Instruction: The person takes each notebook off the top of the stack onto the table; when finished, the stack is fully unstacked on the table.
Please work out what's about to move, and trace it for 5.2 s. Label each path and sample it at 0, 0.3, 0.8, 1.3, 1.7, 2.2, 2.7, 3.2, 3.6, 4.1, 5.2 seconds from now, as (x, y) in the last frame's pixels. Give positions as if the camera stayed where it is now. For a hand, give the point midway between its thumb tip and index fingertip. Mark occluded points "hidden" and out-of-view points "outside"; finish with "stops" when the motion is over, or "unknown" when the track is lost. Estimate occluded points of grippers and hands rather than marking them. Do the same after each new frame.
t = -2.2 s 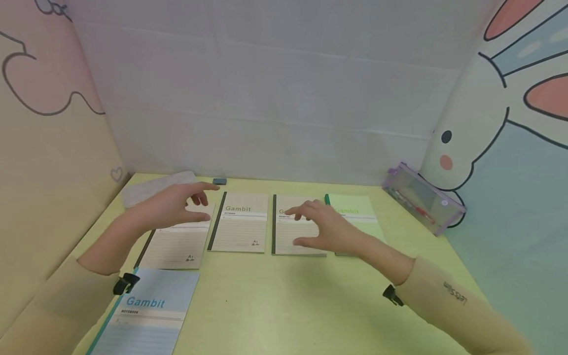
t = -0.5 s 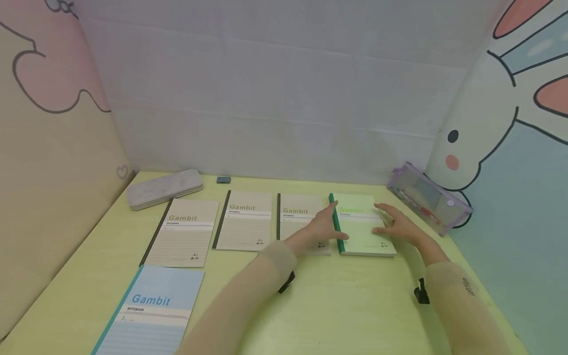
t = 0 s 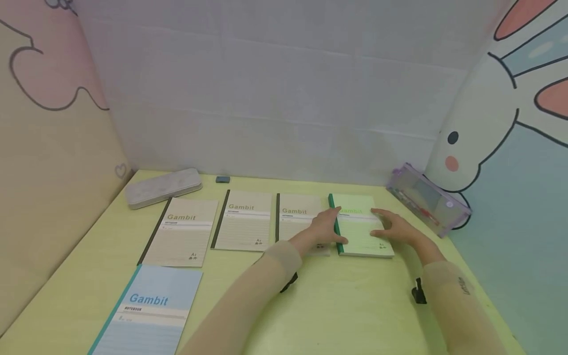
green Gambit notebook: (360, 225) (361, 224) (364, 220) (362, 211) (356, 200) (341, 188) (319, 186) (285, 209) (264, 239) (251, 286) (242, 311)
left hand: (343, 223) (345, 222) (346, 216) (343, 206) (334, 193) (316, 179) (292, 175) (257, 193) (237, 220) (221, 261) (216, 290)
right hand: (370, 221) (371, 222) (371, 221) (374, 207) (373, 195) (363, 182) (345, 180) (312, 203) (290, 232) (273, 271) (264, 297)

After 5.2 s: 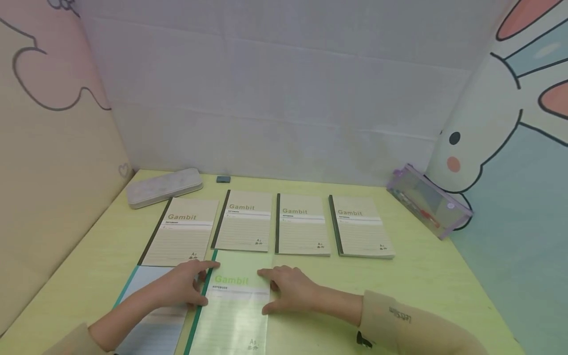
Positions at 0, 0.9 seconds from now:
left hand: (214, 284) (246, 236)
right hand: (259, 292) (309, 238)

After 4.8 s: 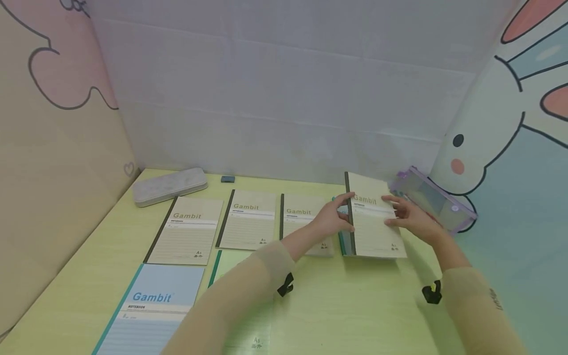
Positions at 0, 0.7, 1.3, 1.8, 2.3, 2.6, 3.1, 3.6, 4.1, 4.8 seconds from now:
beige Gambit notebook: (374, 216) (359, 203) (334, 229) (319, 273) (313, 307) stops
left hand: (353, 210) (333, 197) (305, 217) (291, 255) (286, 286) (287, 284) (305, 238) (333, 220) (342, 218) (341, 223)
right hand: (382, 210) (377, 198) (356, 224) (339, 259) (330, 289) (329, 290) (353, 250) (373, 220) (377, 219) (376, 226)

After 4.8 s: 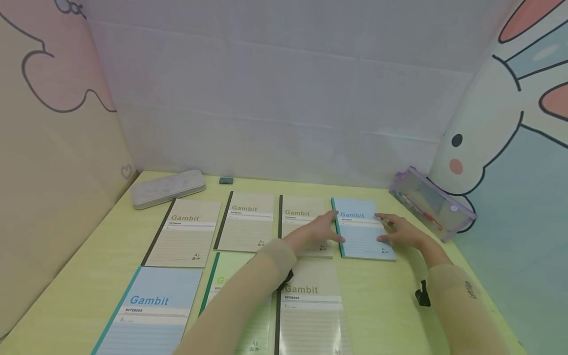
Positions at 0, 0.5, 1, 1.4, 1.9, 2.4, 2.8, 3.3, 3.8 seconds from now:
blue Gambit notebook: (363, 228) (362, 225) (361, 222) (364, 219) (366, 219) (365, 232) (369, 256) (375, 294) (381, 309)
left hand: (340, 225) (341, 223) (344, 218) (343, 216) (346, 216) (348, 229) (347, 249) (346, 275) (346, 285)
right hand: (375, 226) (377, 224) (382, 221) (385, 218) (387, 215) (392, 229) (393, 247) (393, 275) (395, 288)

